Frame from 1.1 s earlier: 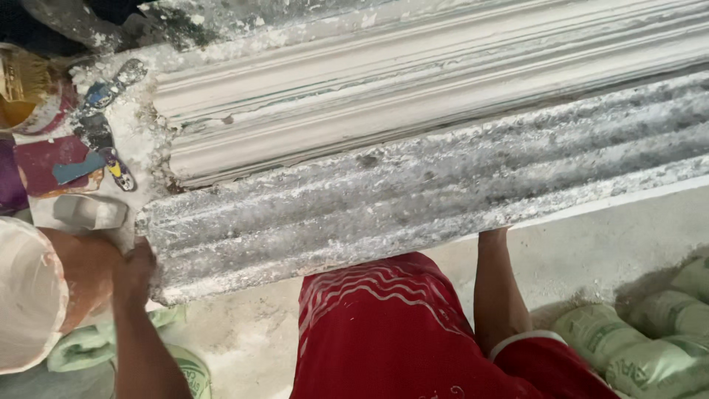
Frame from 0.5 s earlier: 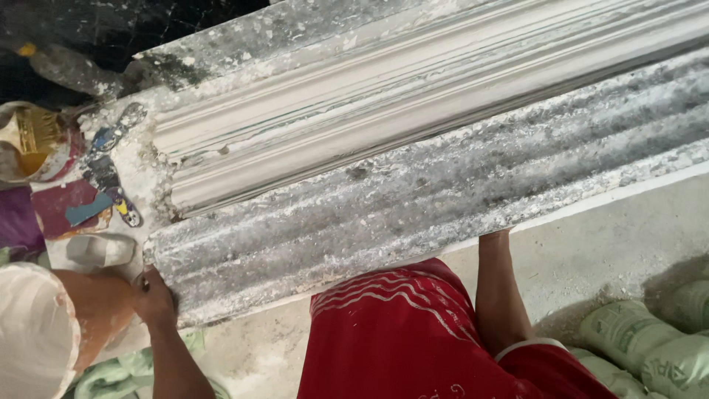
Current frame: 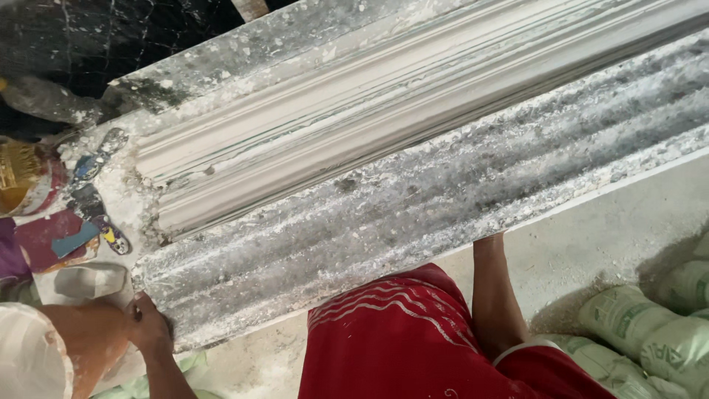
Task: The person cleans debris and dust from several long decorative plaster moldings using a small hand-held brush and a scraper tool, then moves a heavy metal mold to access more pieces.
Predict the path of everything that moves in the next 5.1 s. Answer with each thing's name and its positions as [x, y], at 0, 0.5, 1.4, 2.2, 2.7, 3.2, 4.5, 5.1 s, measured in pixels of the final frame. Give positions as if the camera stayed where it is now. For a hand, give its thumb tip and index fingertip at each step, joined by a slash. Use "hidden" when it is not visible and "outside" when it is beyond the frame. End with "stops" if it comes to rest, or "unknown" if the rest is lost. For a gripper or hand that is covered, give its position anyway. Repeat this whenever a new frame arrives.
long ribbed mold, gray back and green face: [438, 199] [444, 197] [404, 90] [372, 60] [383, 27] [412, 33] [378, 5] [241, 68]
left hand: [137, 297]/[152, 312] [146, 288]/[158, 304] [118, 172]/[131, 194] [114, 123]/[109, 146] [226, 67]/[213, 57] [218, 106]/[225, 96] [210, 29]/[184, 12] [325, 246]/[315, 229]
right hand: [506, 186]/[498, 179] [517, 186]/[513, 175] [521, 38]/[507, 24] outside outside outside outside [364, 236]/[366, 233]

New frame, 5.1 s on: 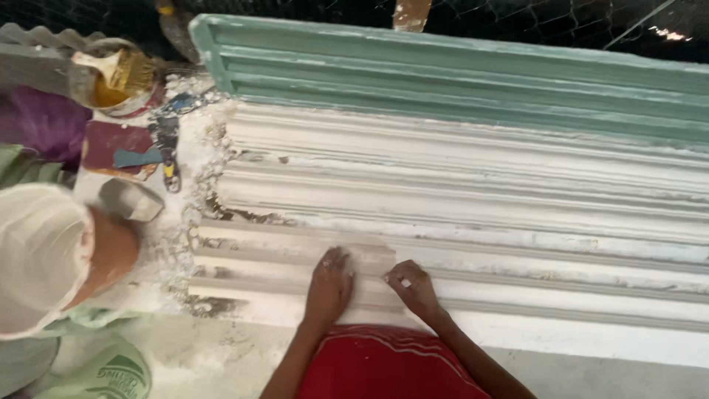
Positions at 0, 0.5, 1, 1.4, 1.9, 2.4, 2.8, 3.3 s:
narrow white plaster molding: [471, 314] [443, 309] [467, 305] [503, 307] [532, 306] [531, 321] [519, 316] [518, 324]
narrow white plaster molding: [471, 284] [471, 284] [471, 284] [471, 284] [471, 284] [536, 288] [525, 292] [528, 309]
left hand: [352, 274]/[350, 254] [351, 314]/[357, 299] [345, 310]/[344, 289] [343, 308]/[342, 288] [353, 313]/[342, 288] [421, 289]/[417, 269] [418, 289]/[415, 267] [427, 304]/[428, 294]
right hand: [388, 282]/[390, 280] [370, 317]/[372, 300] [404, 314]/[416, 291] [459, 321]/[467, 299] [477, 323]/[489, 302] [482, 326]/[497, 312] stops

